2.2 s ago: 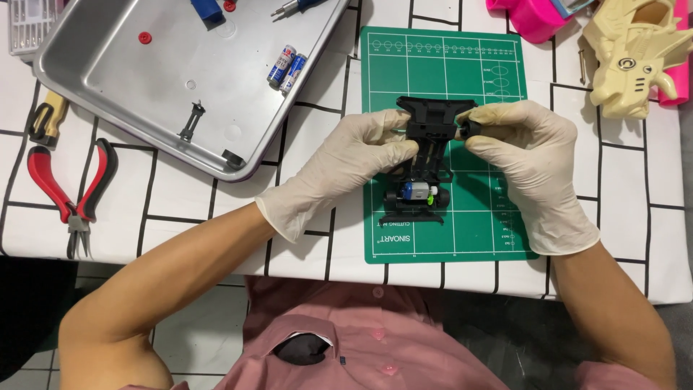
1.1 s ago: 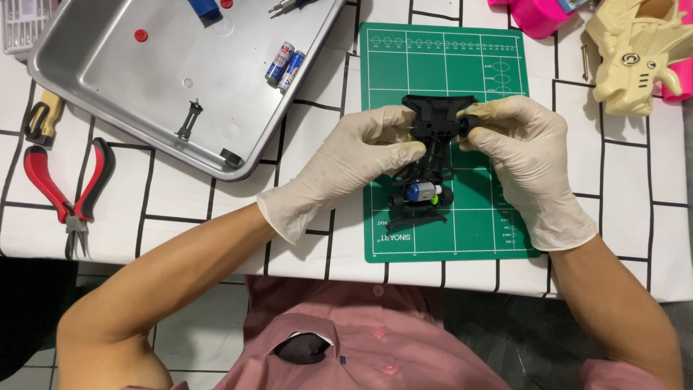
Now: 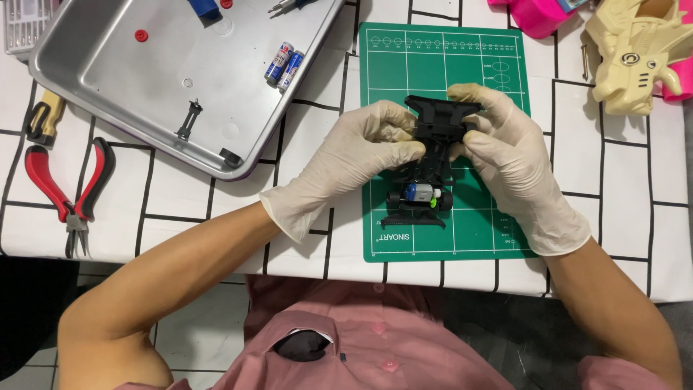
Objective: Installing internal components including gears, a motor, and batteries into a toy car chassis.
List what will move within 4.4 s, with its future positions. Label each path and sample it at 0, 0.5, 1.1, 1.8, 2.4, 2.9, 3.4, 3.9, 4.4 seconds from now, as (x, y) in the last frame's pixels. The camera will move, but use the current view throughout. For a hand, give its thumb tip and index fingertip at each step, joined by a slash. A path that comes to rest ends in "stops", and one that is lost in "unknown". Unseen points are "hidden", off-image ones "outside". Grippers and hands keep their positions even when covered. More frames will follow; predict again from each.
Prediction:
black toy car chassis: (431, 160) (443, 173) (465, 165) (465, 169) (466, 170) stops
black toy wheel: (470, 129) (481, 139) (503, 132) (502, 133) (501, 133) (500, 131) (500, 131) (501, 131) (506, 132)
black rubber tire ring: (231, 156) (231, 156) (231, 156) (291, 122) (228, 108) (222, 123) stops
left hand: (421, 152)/(414, 133) (435, 165)/(422, 135) (253, 123)/(252, 131) (276, 142)/(300, 126) (208, 100)/(240, 102) (211, 94)/(227, 81) (197, 29)/(208, 5) (222, 45)/(229, 30) outside
right hand: (466, 138)/(456, 93) (451, 142)/(458, 111) (468, 132)/(485, 96) (468, 134)/(480, 103) (467, 135)/(479, 104) (467, 134)/(478, 104) (468, 134)/(478, 105) (469, 134)/(478, 104) (459, 136)/(475, 103)

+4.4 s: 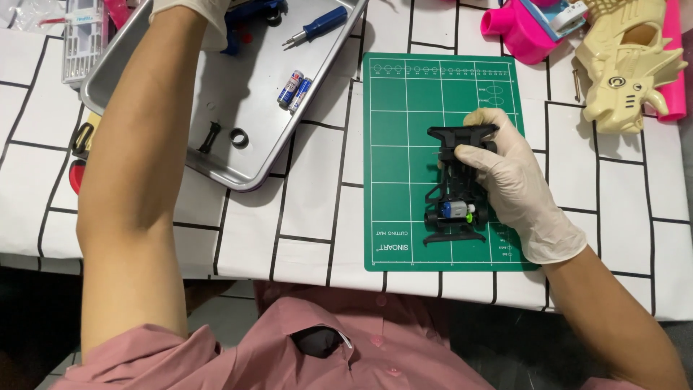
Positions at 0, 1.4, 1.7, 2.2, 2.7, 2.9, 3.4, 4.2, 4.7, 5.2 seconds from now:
black toy car chassis: (458, 183) (444, 180) (442, 182) (442, 183) (442, 184) (442, 185) (440, 186) (441, 189) (441, 184) (439, 189)
black toy wheel: (489, 147) (480, 149) (478, 150) (478, 151) (479, 153) (479, 154) (477, 156) (475, 157) (478, 153) (473, 158)
left hand: (290, 20)/(299, 2) (418, 163)/(419, 132) (419, 164)/(419, 134) (421, 165)/(420, 135) (423, 166)/(421, 138) (424, 166)/(422, 138) (422, 166)/(419, 140) (422, 166)/(419, 141) (420, 157)/(416, 148) (417, 163)/(415, 149)

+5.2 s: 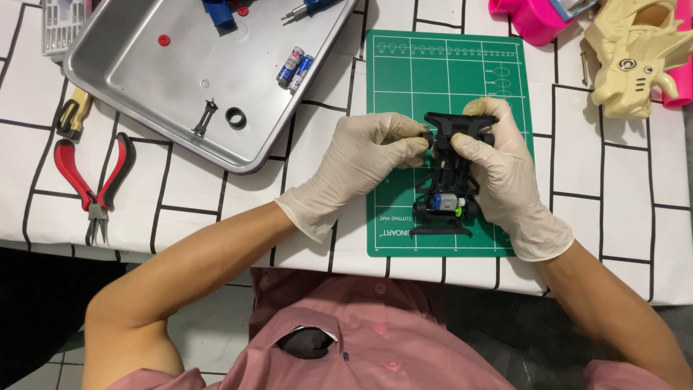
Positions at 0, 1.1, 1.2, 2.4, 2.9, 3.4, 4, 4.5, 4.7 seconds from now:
black toy car chassis: (450, 172) (451, 179) (452, 179) (448, 177) (449, 173) (463, 166) (466, 166) (465, 132) (461, 133)
black toy wheel: (487, 140) (483, 142) (483, 143) (483, 142) (486, 139) (501, 133) (504, 131) (503, 101) (501, 102)
black rubber tire ring: (235, 117) (235, 117) (235, 117) (235, 117) (235, 117) (241, 107) (248, 94) (424, 94) (422, 98)
black wheel hub: (427, 139) hidden hidden (430, 141) (433, 140) (444, 130) (445, 131) (448, 93) (443, 97)
left hand: (430, 144)/(428, 130) (414, 148)/(428, 125) (416, 145)/(429, 122) (426, 150)/(428, 130) (427, 148)/(429, 128) (252, 99)/(280, 66) (243, 102)/(255, 84) (418, 98)/(434, 81) (420, 103)/(433, 79)
right hand: (455, 133)/(470, 113) (451, 139)/(461, 119) (452, 139)/(461, 119) (449, 140)/(461, 120) (450, 137)/(465, 113) (458, 135)/(470, 95) (458, 137)/(475, 94) (458, 98)/(475, 61) (452, 102)/(472, 61)

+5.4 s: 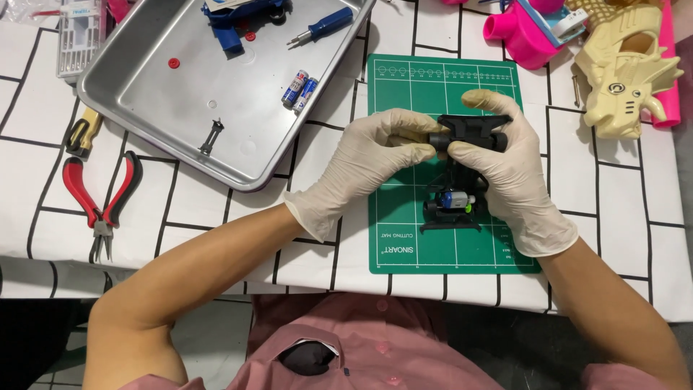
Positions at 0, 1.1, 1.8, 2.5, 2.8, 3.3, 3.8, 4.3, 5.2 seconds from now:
black toy car chassis: (462, 173) (463, 177) (461, 180) (461, 176) (461, 177) (459, 186) (460, 188) (459, 189) (458, 181)
black toy wheel: (499, 142) (500, 148) (496, 149) (501, 147) (501, 147) (497, 155) (499, 159) (498, 160) (498, 153)
black rubber tire ring: (432, 141) (436, 148) (435, 152) (440, 146) (438, 147) (435, 157) (436, 160) (436, 161) (437, 153)
left hand: (430, 156)/(434, 128) (432, 160)/(432, 142) (428, 161)/(427, 145) (432, 157)/(435, 128) (434, 163)/(433, 138) (431, 171)/(427, 152) (432, 175)/(426, 155) (432, 177)/(426, 157) (431, 166)/(432, 144)
right hand: (449, 149)/(469, 98) (448, 154)/(469, 108) (444, 156)/(465, 114) (449, 153)/(471, 110) (449, 152)/(471, 109) (445, 162)/(469, 122) (444, 164)/(470, 127) (443, 165)/(469, 135) (449, 157)/(470, 118)

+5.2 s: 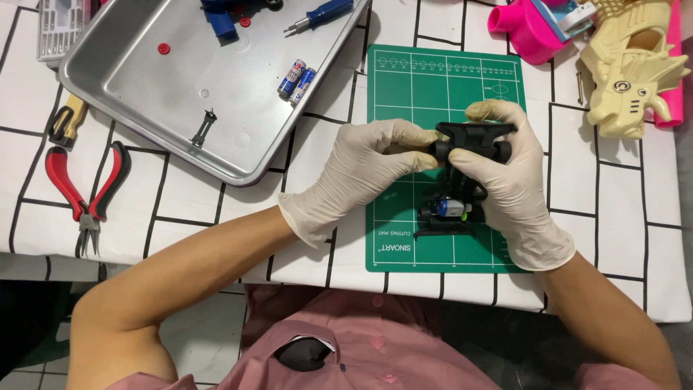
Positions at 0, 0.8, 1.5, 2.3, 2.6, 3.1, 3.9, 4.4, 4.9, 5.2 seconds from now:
black toy car chassis: (460, 180) (459, 185) (458, 188) (444, 166) (436, 160) (439, 158) (445, 125) (478, 107) (482, 103) (492, 95)
black toy wheel: (502, 152) (500, 158) (498, 159) (482, 135) (472, 132) (475, 130) (479, 88) (518, 72) (524, 70) (538, 63)
black rubber tire ring: (440, 151) (439, 159) (439, 159) (423, 130) (416, 126) (418, 123) (413, 99) (453, 72) (459, 67) (473, 56)
black wheel hub: hidden hidden hidden hidden hidden hidden hidden (449, 71) (456, 67) (469, 56)
black rubber tire ring: (274, 4) hidden hidden hidden hidden hidden hidden hidden hidden (425, 110)
left hand: (433, 164)/(434, 141) (427, 164)/(431, 154) (433, 171)/(426, 161) (422, 145)/(427, 119) (416, 134)/(420, 119) (419, 130)/(422, 118) (411, 106)/(415, 91) unknown
right hand: (452, 156)/(474, 115) (446, 161)/(474, 124) (445, 163)/(469, 128) (473, 139)/(474, 93) (468, 134)/(474, 96) (456, 149)/(461, 97) (427, 187)/(437, 117) (453, 163)/(472, 104) (456, 157)/(478, 100) (459, 151)/(484, 95)

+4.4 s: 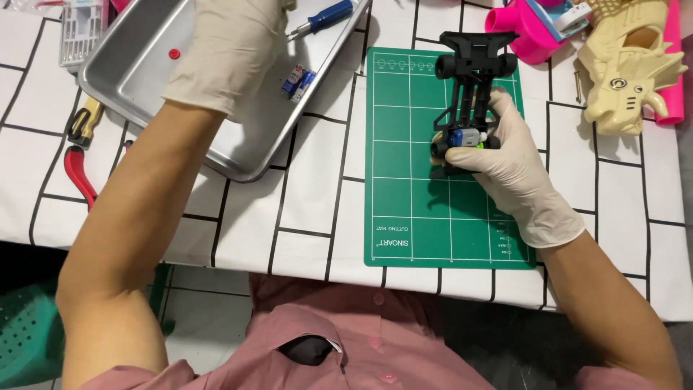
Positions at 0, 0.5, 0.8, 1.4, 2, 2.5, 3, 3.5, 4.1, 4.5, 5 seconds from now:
black toy car chassis: (470, 100) (474, 97) (483, 88) (480, 94) (468, 101) (466, 107) (460, 112) (465, 106) (464, 107) (478, 103) (471, 106)
black toy wheel: (508, 65) (514, 63) (527, 56) (529, 61) (514, 70) (512, 76) (506, 81) (511, 73) (511, 74) (530, 70) (527, 77)
black rubber tire ring: (445, 66) (451, 62) (463, 50) (457, 58) (441, 73) (437, 80) (431, 86) (436, 80) (436, 79) (450, 71) (444, 79)
black wheel hub: (442, 66) (448, 62) (460, 50) (454, 58) (437, 73) (433, 80) (428, 87) (433, 80) (433, 79) (446, 71) (440, 79)
black rubber tire ring: hidden hidden (417, 102) (426, 138) (425, 146) (423, 149) (421, 152) (425, 148) (425, 150) (431, 145) (423, 147)
right hand: (446, 154)/(465, 98) (449, 149)/(471, 94) (451, 142)/(476, 89) (442, 144)/(472, 81) (434, 149)/(461, 95) (430, 154)/(459, 104) (428, 156)/(460, 113) (429, 152)/(458, 103) (428, 152)/(458, 101) (435, 151)/(472, 99) (429, 155)/(472, 112)

